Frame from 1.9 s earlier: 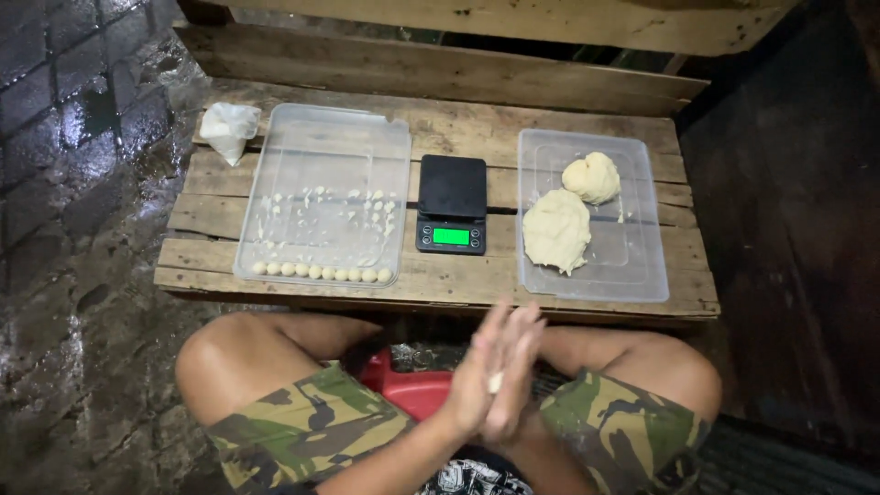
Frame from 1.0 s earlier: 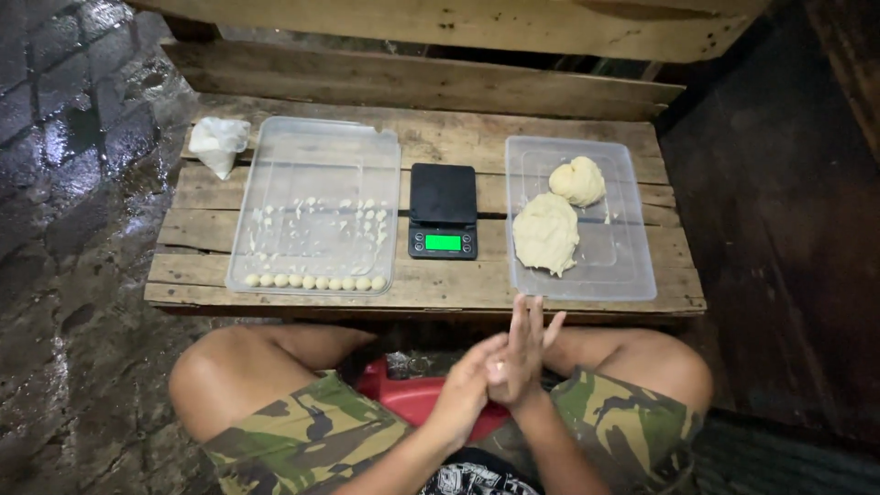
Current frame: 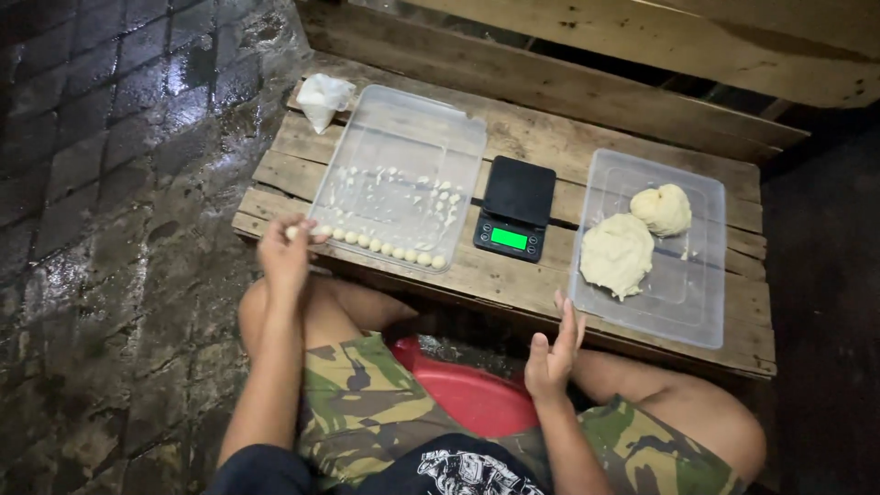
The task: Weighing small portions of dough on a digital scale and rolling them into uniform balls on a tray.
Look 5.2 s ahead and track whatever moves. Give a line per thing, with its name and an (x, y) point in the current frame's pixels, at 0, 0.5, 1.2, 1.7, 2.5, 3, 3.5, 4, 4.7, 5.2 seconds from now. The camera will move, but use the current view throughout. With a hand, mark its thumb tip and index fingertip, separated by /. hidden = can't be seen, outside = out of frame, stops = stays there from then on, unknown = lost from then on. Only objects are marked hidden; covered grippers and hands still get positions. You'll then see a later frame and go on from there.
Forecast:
small dough ball: (291, 232) (303, 221) hidden hidden (321, 227) stops
large dough lump: (616, 254) (616, 254) (616, 254) (616, 254) (616, 254) (608, 259) (616, 260) (619, 254) (622, 269) (631, 275)
left hand: (308, 225)/(306, 219) (311, 225)/(305, 214) (314, 240)/(320, 225) (302, 248)/(310, 215) (437, 289)/(439, 277) (598, 315)/(588, 304) stops
right hand: (539, 334)/(570, 301) (533, 326)/(558, 299) (526, 321)/(546, 299) (528, 321)/(549, 298) (620, 316)/(640, 291) (589, 229)/(614, 207) (603, 233)/(625, 214) (605, 242)/(630, 232) (612, 255)/(629, 252) (603, 255)/(608, 250)

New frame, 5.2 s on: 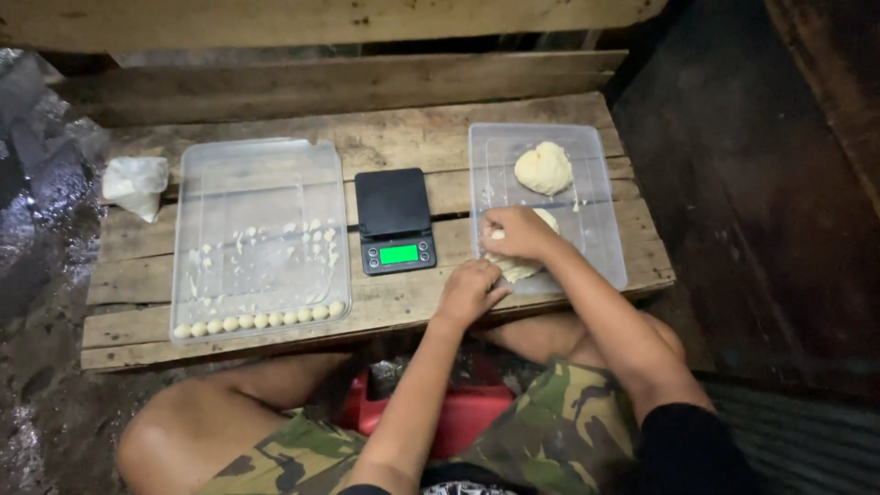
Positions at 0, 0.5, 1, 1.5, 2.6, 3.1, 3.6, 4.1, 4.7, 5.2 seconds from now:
large dough lump: (521, 243) (530, 246) (525, 252) (532, 247) (536, 243) (534, 238) (531, 229) (535, 223) (537, 230) (522, 256)
left hand: (508, 288)/(493, 281) (508, 288)/(493, 281) (511, 286)/(497, 278) (508, 287)/(497, 278) (507, 286)/(492, 282) (505, 286)/(494, 281) (505, 287)/(493, 283) (511, 286)/(499, 273) (516, 289)/(510, 258) (511, 285)/(497, 277)
right hand: (486, 238)/(490, 230) (530, 231)/(549, 211) (511, 240)/(516, 239) (523, 236)/(535, 211) (528, 231)/(560, 217) (518, 270)/(537, 215) (514, 272)/(560, 210) (526, 236)/(558, 208) (545, 204)/(566, 195) (509, 278)/(533, 246)

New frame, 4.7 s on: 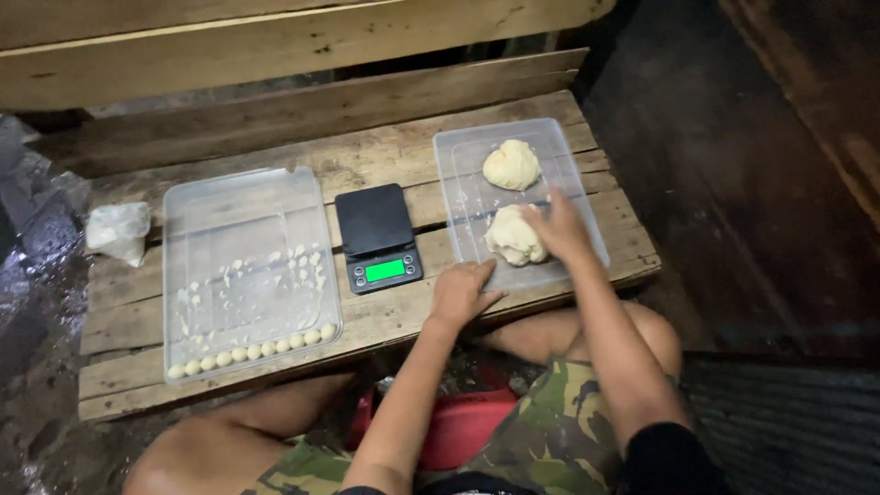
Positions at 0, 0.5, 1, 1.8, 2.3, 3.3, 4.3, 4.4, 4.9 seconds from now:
large dough lump: (518, 234) (507, 259) (516, 237) (508, 244) (529, 234) (506, 256) (504, 261) (514, 247) (517, 226)
left hand: (503, 294)/(494, 263) (499, 290)/(484, 284) stops
right hand: (521, 207)/(542, 197) (493, 283)/(513, 250) (505, 236)/(516, 217) (489, 247)/(507, 206) (560, 208)/(542, 215) (502, 239)/(503, 223) (485, 224)/(505, 233) (513, 210)/(511, 224) (516, 243)/(539, 214)

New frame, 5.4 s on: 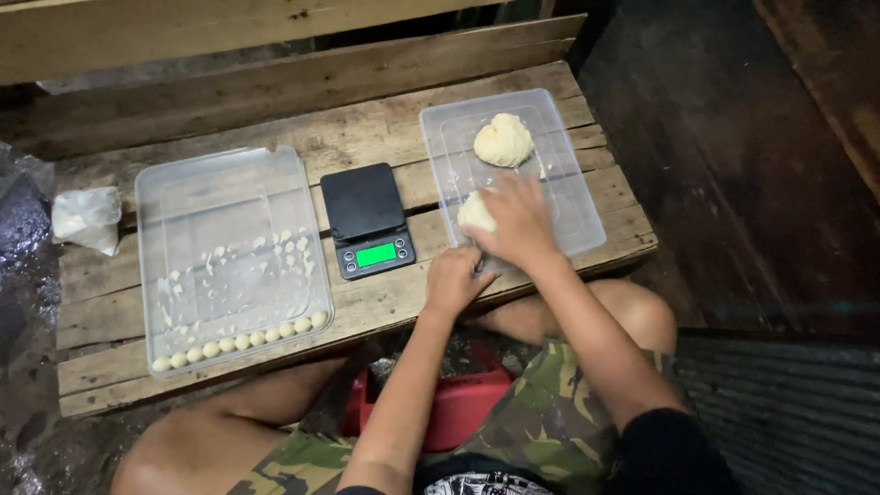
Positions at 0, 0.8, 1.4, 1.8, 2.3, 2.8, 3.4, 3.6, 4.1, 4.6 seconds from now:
large dough lump: (488, 213) (568, 157) (536, 201) (536, 201) (528, 205) (514, 202) (492, 213) (469, 210) (493, 210) (479, 219)
right hand: (464, 220)/(482, 187) (555, 168)/(582, 136) (491, 231)/(475, 208) (510, 244)/(491, 220) (535, 213)/(537, 198) (498, 207)/(527, 177) (472, 228)/(475, 181) (444, 217)/(452, 188) (485, 233)/(497, 186) (446, 221)/(457, 199)

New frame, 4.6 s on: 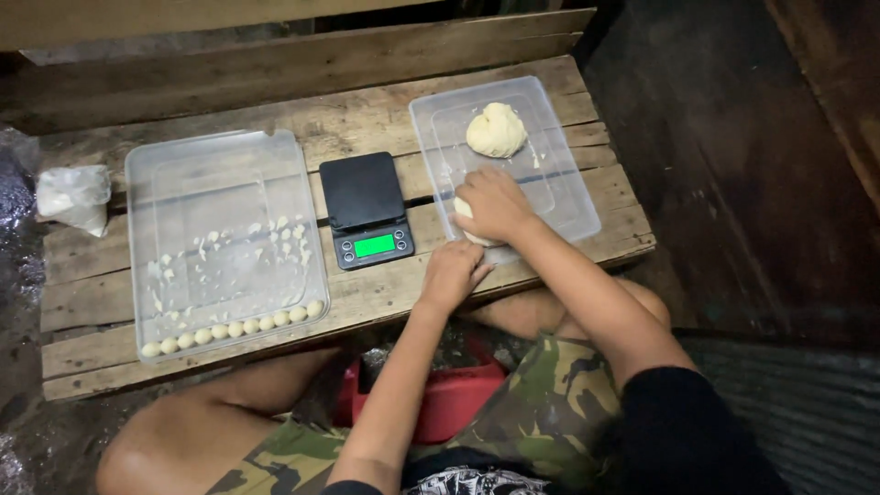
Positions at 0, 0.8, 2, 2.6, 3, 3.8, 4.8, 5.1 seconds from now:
large dough lump: (481, 214) (501, 217) (508, 221) (494, 182) (521, 185) (514, 208) (520, 212) (520, 213)
right hand: (448, 215)/(460, 193) (493, 244)/(493, 211) (502, 274)/(497, 234) (454, 168)/(466, 164) (563, 146)/(538, 144) (513, 238)/(508, 186) (465, 234)/(469, 191) (491, 225)/(481, 199)

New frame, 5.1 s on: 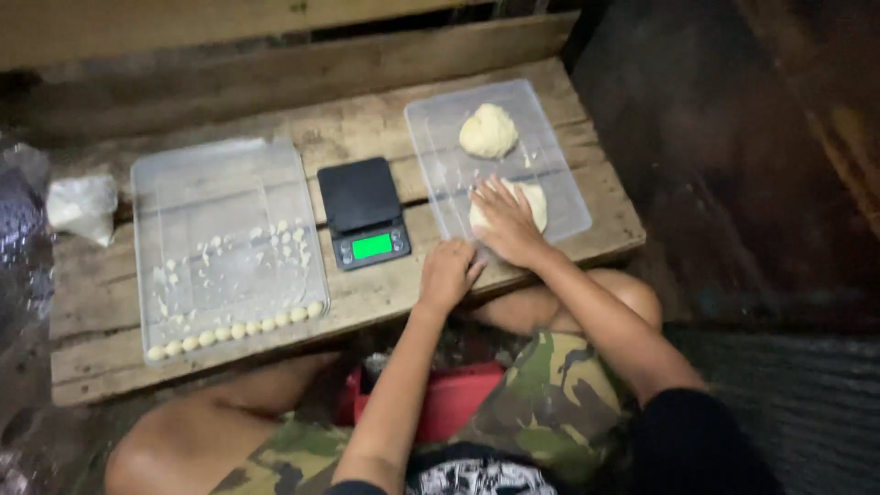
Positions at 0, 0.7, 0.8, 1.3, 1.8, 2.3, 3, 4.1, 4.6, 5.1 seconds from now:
large dough lump: (510, 209) (501, 207) (496, 207) (497, 202) (477, 197) (484, 193) (487, 192) (491, 190) (483, 193) (478, 190)
left hand: (483, 260)/(470, 256) (482, 261)/(468, 258) (482, 261)/(468, 258) (484, 260)/(470, 257) (482, 264)/(469, 261) (483, 260)/(471, 257) (483, 260)/(471, 257) (504, 198)/(497, 169) (488, 189)/(483, 161) (498, 236)/(484, 189)
right hand: (482, 221)/(472, 196) (469, 190)/(497, 183) (466, 206)/(494, 185) (483, 194)/(502, 176) (461, 181)/(476, 147) (433, 201)/(452, 158) (453, 168)/(467, 140) (502, 187)/(505, 159) (495, 179)/(502, 159) (489, 175)/(511, 155)

